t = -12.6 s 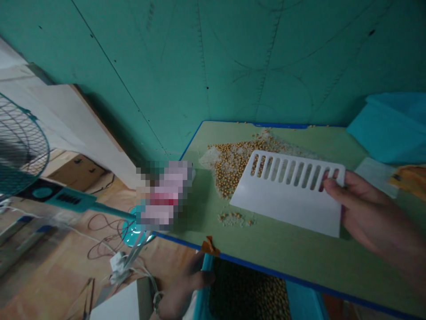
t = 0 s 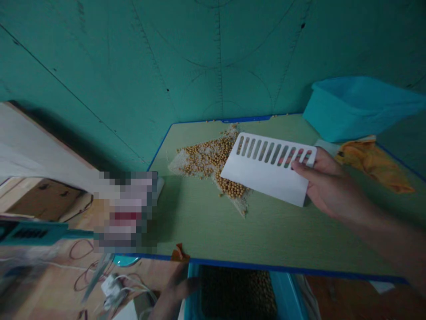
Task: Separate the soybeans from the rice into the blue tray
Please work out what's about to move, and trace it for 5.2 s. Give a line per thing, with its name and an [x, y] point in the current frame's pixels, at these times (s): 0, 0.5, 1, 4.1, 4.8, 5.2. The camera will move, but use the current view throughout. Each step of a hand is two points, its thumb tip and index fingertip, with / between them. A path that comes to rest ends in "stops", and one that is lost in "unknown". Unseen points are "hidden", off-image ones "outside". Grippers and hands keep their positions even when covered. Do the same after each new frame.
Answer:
white slotted plastic scraper: [270, 168] [258, 180] [252, 187] [336, 174] [334, 183] [327, 216]
small batch of yellow soybeans: [232, 188] [225, 203] [222, 212] [225, 198] stops
right hand: [287, 159]/[292, 151] [275, 171]/[278, 162] [269, 180]/[270, 168] [361, 166]/[372, 160] [363, 173]/[367, 166] [349, 208]/[357, 198]

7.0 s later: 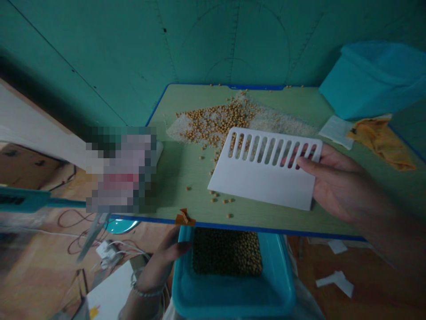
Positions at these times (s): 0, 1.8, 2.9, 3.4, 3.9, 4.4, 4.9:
white slotted plastic scraper: [266, 168] [265, 201] [265, 158] [258, 169] [253, 175] [254, 180] [254, 183]
small batch of yellow soybeans: [221, 197] hidden [229, 188] [226, 198] [223, 205] [225, 211] [226, 216]
right hand: [289, 158]/[287, 147] [288, 189]/[281, 179] [282, 144]/[285, 137] [281, 146]/[276, 144] [275, 155]/[276, 153] [276, 164]/[282, 159] [276, 166]/[274, 161]

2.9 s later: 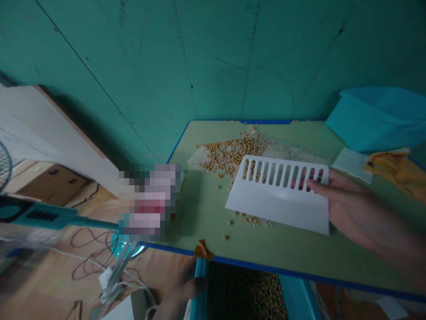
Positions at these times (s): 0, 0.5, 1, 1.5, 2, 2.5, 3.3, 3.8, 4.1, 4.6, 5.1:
white slotted plastic scraper: [282, 193] [275, 204] [271, 210] [273, 214] [272, 218] [271, 222] [295, 212] [331, 198] [320, 203] [298, 199] [296, 203]
small batch of yellow soybeans: [245, 219] [244, 229] [240, 238] [242, 245] [243, 252] [239, 258] hidden hidden hidden hidden hidden
right hand: [297, 182]/[298, 173] [297, 185]/[290, 180] [292, 194]/[291, 188] [293, 201]/[298, 195] [293, 203]/[291, 197] [292, 209]/[288, 195] [318, 200]/[319, 191] [355, 194]/[357, 191] [345, 197]/[343, 189] [314, 188]/[313, 175] [315, 192]/[313, 182]

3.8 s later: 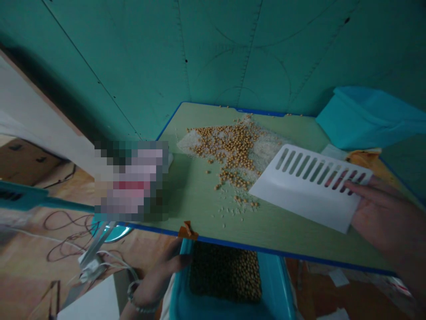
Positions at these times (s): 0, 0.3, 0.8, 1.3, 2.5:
white slotted plastic scraper: [311, 187] [301, 191] [283, 186] [280, 190] [279, 204]
right hand: [333, 183]/[335, 181] [324, 186]/[323, 179] [299, 176]/[300, 164] [299, 179]/[299, 171] [301, 194]/[299, 186]

